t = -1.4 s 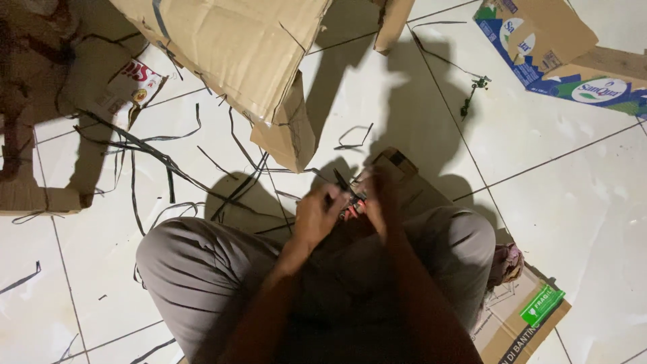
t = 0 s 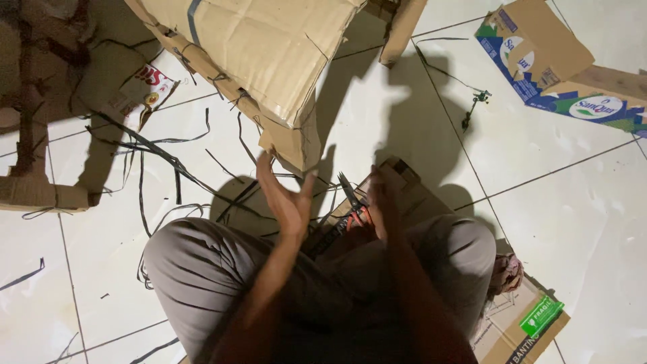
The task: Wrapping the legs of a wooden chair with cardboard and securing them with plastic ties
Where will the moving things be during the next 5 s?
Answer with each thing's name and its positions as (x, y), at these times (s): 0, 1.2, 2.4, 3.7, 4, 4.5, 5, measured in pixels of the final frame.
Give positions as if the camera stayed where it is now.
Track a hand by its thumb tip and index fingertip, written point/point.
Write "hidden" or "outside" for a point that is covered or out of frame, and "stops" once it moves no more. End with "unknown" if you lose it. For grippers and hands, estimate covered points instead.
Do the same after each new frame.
cardboard-wrapped wooden chair: (271, 56) (280, 44) (284, 36) (281, 33) (280, 27) (290, 29) (289, 33)
left hand: (316, 169)/(276, 150) (321, 144)/(284, 118) (291, 109)/(288, 97) (286, 107)/(290, 108) (257, 101)/(262, 100) (277, 136)/(290, 122) (280, 121)/(277, 96)
right hand: (367, 194)/(365, 180) (287, 156)/(293, 119) (295, 150)/(300, 130) (290, 154)/(301, 129) (300, 152)/(300, 125) (353, 137)/(359, 129) (335, 122)/(342, 104)

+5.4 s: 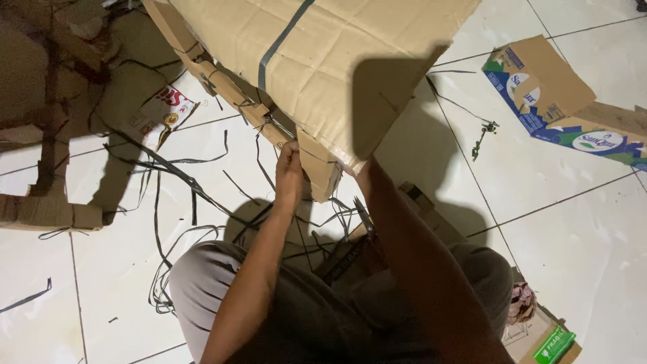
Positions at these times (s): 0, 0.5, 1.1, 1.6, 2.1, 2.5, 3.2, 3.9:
black plastic tie: (289, 148) (292, 163) (314, 187) (314, 199) (310, 199) (308, 194) (313, 189) (317, 190)
left hand: (294, 147)/(308, 150) (288, 160)/(299, 170) (311, 190)/(320, 197) (321, 203)/(322, 208) (317, 213)/(321, 215) (311, 210)/(314, 210) (304, 191)/(308, 198) (317, 201)/(321, 206)
right hand: (334, 149)/(350, 129) (345, 171)/(348, 178) (335, 192)/(328, 191) (324, 230)/(319, 232) (312, 200)/(311, 185) (314, 196)/(305, 192) (334, 205)/(320, 199) (328, 199)/(324, 196)

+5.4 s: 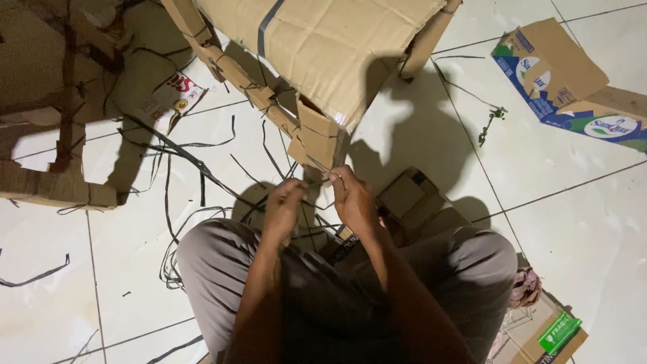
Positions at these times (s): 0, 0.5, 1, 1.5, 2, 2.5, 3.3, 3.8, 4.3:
black plastic tie: (319, 171) (320, 171) (309, 164) (313, 160) (311, 159) (313, 161) (321, 170) (323, 168) (327, 171)
left hand: (303, 185)/(308, 193) (282, 150)/(290, 161) (283, 133)/(294, 147) (272, 117)/(283, 131) (266, 114)/(280, 122) (303, 161)/(307, 169) (324, 167)/(320, 179) stops
right hand: (333, 176)/(330, 175) (332, 180)/(332, 180) (315, 184)/(315, 188) (336, 163)/(336, 171) (345, 150)/(338, 150) (344, 141)/(343, 148) (344, 151)/(347, 156) (349, 154)/(349, 164) (348, 165)/(349, 177)

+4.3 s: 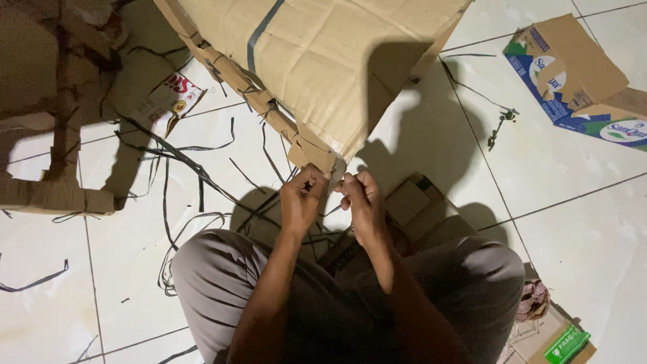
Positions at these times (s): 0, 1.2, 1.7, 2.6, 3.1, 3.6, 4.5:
black plastic tie: (328, 180) (325, 180) (321, 180) (315, 175) stops
left hand: (327, 176)/(322, 188) (325, 176)/(321, 188) (324, 176)/(323, 184) (314, 182)/(321, 186) (318, 179)/(322, 172) (314, 178)/(320, 176) (314, 175)/(317, 178)
right hand: (349, 175)/(350, 186) (339, 184)/(337, 183) (337, 184)/(335, 179) (324, 181)/(317, 177) stops

